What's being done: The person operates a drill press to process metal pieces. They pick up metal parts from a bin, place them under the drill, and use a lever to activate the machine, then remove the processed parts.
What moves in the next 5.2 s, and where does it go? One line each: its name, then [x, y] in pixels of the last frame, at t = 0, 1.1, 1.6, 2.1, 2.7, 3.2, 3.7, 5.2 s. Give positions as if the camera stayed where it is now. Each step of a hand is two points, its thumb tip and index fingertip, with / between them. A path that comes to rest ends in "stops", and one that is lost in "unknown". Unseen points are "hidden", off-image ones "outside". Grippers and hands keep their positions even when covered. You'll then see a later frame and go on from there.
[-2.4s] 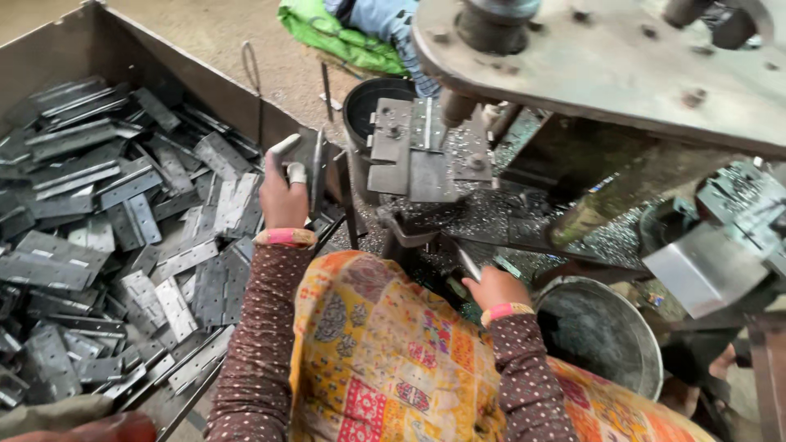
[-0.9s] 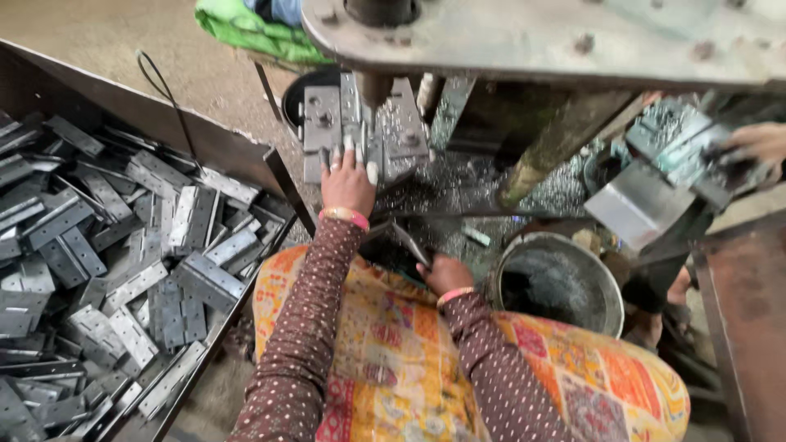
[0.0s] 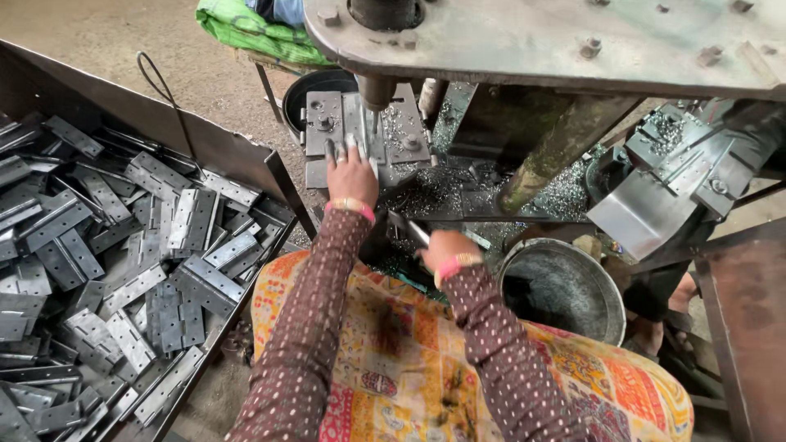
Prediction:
metal lever handle: [415, 232] [413, 242] [415, 243] [419, 226] [414, 224] [417, 225] [417, 240] [420, 248]
steel hinge: [362, 129] [358, 124] [356, 108] [383, 183] [358, 158] [367, 149] [368, 154] [351, 105]
left hand: [366, 164]/[362, 160] [361, 163]/[357, 160] [358, 150]/[354, 154] [374, 212]/[370, 195] [366, 164]/[354, 149] [382, 173]/[364, 171] [363, 190]/[360, 180] [360, 153]/[354, 154]
right hand: [421, 255]/[439, 254] [418, 265]/[433, 260] [420, 262]/[434, 264] [423, 204]/[445, 202] [419, 210]/[439, 214] [413, 229]/[439, 230] [422, 264]/[437, 256] [424, 266]/[445, 266]

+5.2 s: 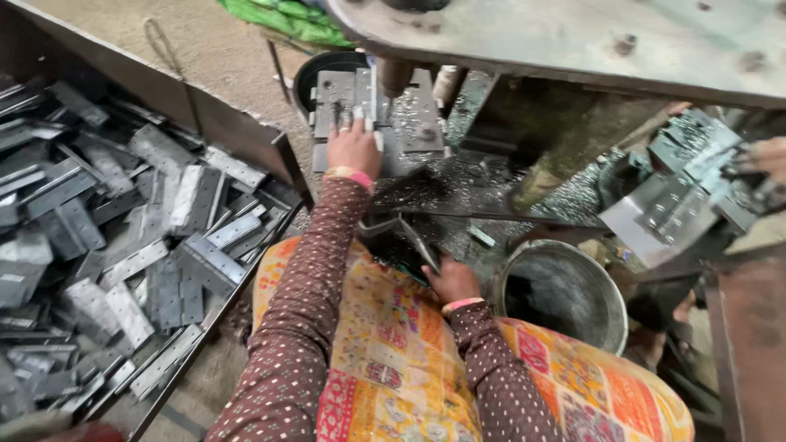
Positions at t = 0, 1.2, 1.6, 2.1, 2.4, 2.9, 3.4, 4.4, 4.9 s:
metal lever handle: [421, 248] [432, 241] [423, 237] [420, 238] [419, 241] [418, 243] [417, 246] [419, 233] [421, 227]
steel hinge: [372, 96] [383, 101] [383, 101] [377, 92] [382, 91] [380, 82] hidden hidden hidden
steel hinge: [210, 265] [203, 176] [382, 147] [379, 148] [382, 146] [382, 137] [378, 124] [381, 115] [378, 109]
left hand: [374, 145]/[367, 146] [226, 176]/[212, 163] [378, 167]/[354, 146] [385, 179]/[375, 182] [386, 179]/[376, 179] [378, 189]/[374, 183] [379, 164]/[372, 165] [378, 155]/[375, 158] [372, 145]/[369, 153]
right hand: [423, 267]/[444, 268] [430, 260]/[452, 258] [428, 263]/[446, 259] [425, 263]/[440, 259] [422, 263]/[440, 262] [421, 265]/[435, 266] [421, 265]/[437, 265] [422, 257]/[439, 257] [421, 247]/[442, 246]

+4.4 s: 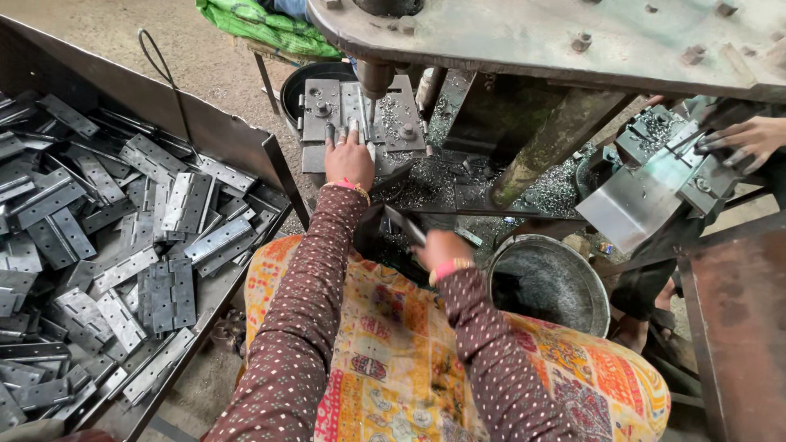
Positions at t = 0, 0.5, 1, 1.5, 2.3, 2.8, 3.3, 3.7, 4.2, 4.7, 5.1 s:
metal lever handle: [409, 228] [411, 223] [413, 232] [411, 222] [410, 219] [407, 239] [409, 236] [406, 239] [416, 226] [424, 239] [423, 229]
steel hinge: [362, 114] [359, 108] [359, 104] [389, 176] [366, 149] [364, 140] [361, 121] [361, 109] [365, 103] stops
left hand: [363, 154]/[360, 157] [356, 144]/[355, 152] [357, 146]/[354, 150] [382, 189]/[374, 183] [382, 168]/[362, 165] [362, 174]/[358, 165] [361, 168]/[358, 160] [364, 148]/[362, 149] [364, 147]/[363, 150] [281, 200]/[277, 184] [193, 278]/[181, 269]
right hand: [414, 252]/[431, 251] [412, 242]/[432, 240] [409, 244]/[434, 250] [431, 200]/[444, 203] [409, 223]/[432, 225] [413, 266]/[428, 261] [414, 256]/[430, 258] [412, 258]/[428, 257] [418, 248]/[435, 244] [424, 256]/[442, 252] [427, 253]/[447, 252]

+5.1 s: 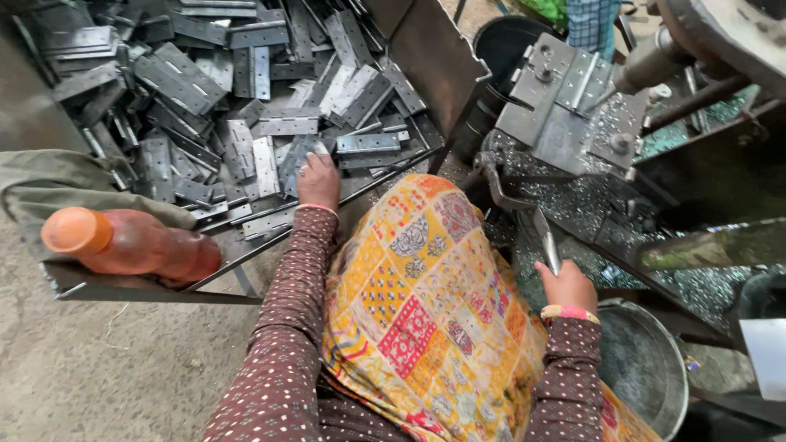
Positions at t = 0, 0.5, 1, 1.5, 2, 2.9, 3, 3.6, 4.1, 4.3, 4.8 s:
metal lever handle: [547, 243] [541, 240] [542, 237] [526, 246] [526, 253] [548, 237] [549, 240] [546, 239] [558, 238] [570, 230] [567, 233]
steel hinge: [586, 82] [586, 82] [586, 82] [599, 48] hidden hidden hidden hidden hidden hidden hidden
steel hinge: [303, 163] [426, 127] [577, 146] [585, 116] [589, 115] [596, 98] [597, 96] [596, 92] [598, 100] [590, 158] [622, 127]
left hand: [324, 164]/[318, 151] [411, 114]/[404, 82] [565, 173]/[550, 148] [540, 153]/[535, 147] [551, 144]/[547, 135] [550, 138]/[541, 138] [555, 132]/[545, 134] [552, 125]/[541, 126] [555, 132]/[543, 135] [552, 199]/[535, 188] [576, 141]/[571, 136]
right hand: [538, 267]/[555, 278] [533, 260]/[552, 271] [535, 262]/[551, 268] [517, 272]/[530, 284] [523, 272]/[536, 287] [539, 260]/[556, 266] [539, 263]/[556, 270] [537, 262]/[551, 271] [553, 240]/[569, 259] [596, 223]/[609, 237] [597, 226]/[610, 240]

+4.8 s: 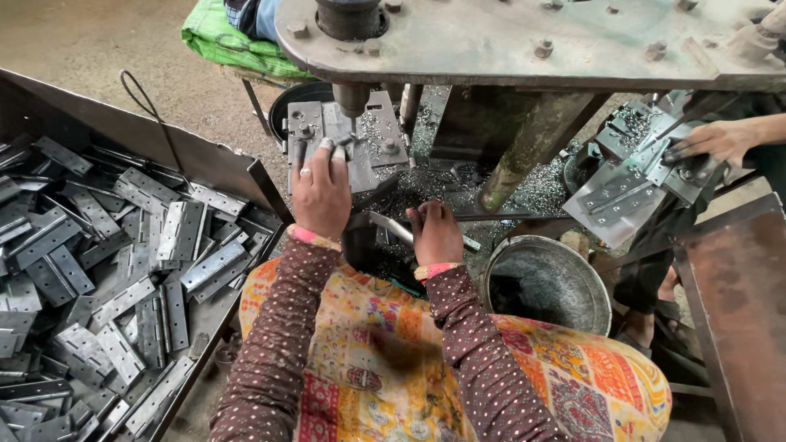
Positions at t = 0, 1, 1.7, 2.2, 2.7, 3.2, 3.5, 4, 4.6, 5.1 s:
metal lever handle: [394, 228] [398, 241] [399, 246] [396, 256] [393, 244] [398, 236] [404, 249] [414, 246] stops
steel hinge: [334, 150] [345, 148] [348, 150] [340, 143] [337, 129] [339, 123] [330, 113] [340, 119] stops
left hand: [340, 166]/[335, 165] [351, 182]/[343, 176] [345, 189]/[344, 187] [342, 175]/[339, 168] [346, 165]/[340, 167] [341, 157]/[340, 162] [341, 157]/[334, 153] [182, 233]/[154, 230] [194, 240]/[163, 235] [188, 246]/[168, 240]
right hand: [408, 211]/[426, 213] [401, 260]/[421, 258] [405, 268]/[419, 269] [404, 270]/[421, 272] [398, 266]/[414, 265] [402, 257]/[419, 255] [411, 269]/[432, 274] [420, 265]/[443, 263] stops

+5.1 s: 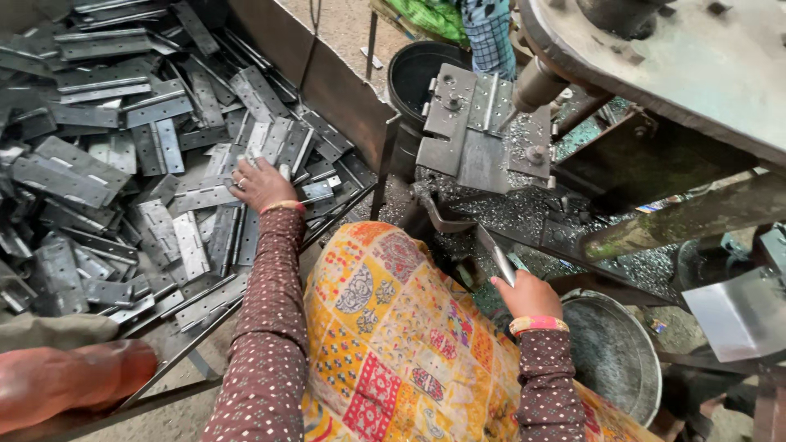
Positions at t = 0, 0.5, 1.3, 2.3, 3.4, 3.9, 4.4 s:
metal lever handle: [500, 262] [501, 261] [489, 256] [582, 286] stops
steel hinge: [287, 146] [295, 137] [389, 130] [504, 164] hidden hidden hidden
left hand: [273, 172]/[258, 159] [271, 163]/[263, 148] [328, 133]/[320, 130] [413, 171]/[406, 136] unknown
right hand: [494, 279]/[515, 286] [495, 279]/[515, 289] [487, 277]/[507, 286] outside outside outside outside

